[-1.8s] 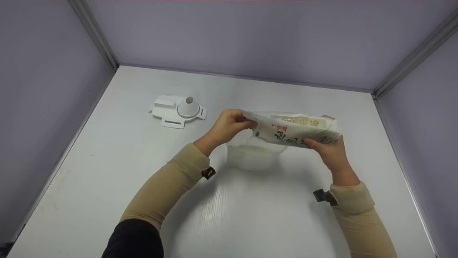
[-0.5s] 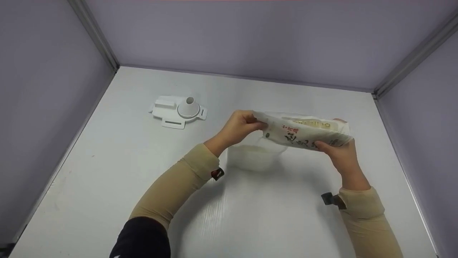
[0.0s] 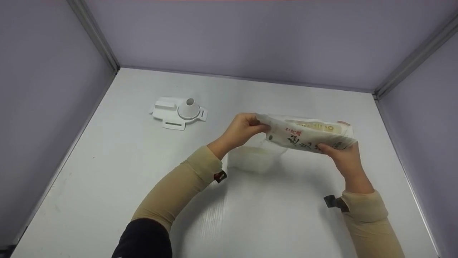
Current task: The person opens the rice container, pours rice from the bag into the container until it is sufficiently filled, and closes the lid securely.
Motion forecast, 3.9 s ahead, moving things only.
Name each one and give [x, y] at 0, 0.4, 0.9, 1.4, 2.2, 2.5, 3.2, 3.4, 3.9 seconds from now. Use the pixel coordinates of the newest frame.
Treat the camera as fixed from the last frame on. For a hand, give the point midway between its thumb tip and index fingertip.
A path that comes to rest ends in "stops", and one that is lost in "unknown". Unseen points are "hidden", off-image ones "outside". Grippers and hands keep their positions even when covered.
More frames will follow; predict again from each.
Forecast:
white printed rice bag: [308, 134] [310, 134] [312, 133] [314, 135] [315, 136] [317, 136] [305, 131] [301, 130] [297, 127]
left hand: [270, 126] [272, 126] [274, 125] [275, 126] [277, 127] [278, 128] [266, 124] [262, 123] [259, 118]
right hand: [320, 135] [322, 135] [325, 135] [326, 136] [329, 136] [329, 137] [318, 132] [314, 130] [311, 129]

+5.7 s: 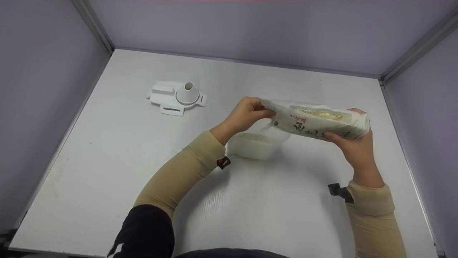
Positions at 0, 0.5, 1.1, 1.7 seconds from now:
white printed rice bag: [316, 120] [326, 123] [327, 123] [311, 119]
right hand: [330, 123] [340, 125] [342, 125] [324, 119]

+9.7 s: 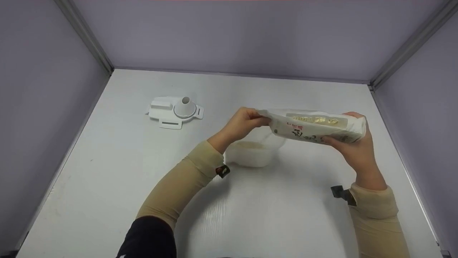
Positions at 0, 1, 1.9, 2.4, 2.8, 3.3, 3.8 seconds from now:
white printed rice bag: [314, 126] [317, 127] [319, 128] [322, 129] [326, 129] [314, 126] [300, 122]
left hand: [270, 119] [273, 120] [274, 121] [277, 122] [279, 122] [269, 120] [257, 118]
right hand: [329, 128] [332, 128] [333, 128] [337, 129] [340, 129] [330, 126] [316, 121]

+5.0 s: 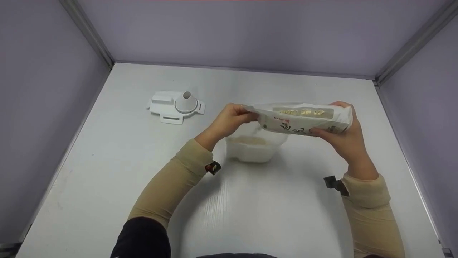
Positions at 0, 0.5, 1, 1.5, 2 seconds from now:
white printed rice bag: [302, 119] [313, 123] [323, 125] stops
left hand: [258, 115] [268, 117] [276, 119] stops
right hand: [318, 119] [330, 122] [339, 125] stops

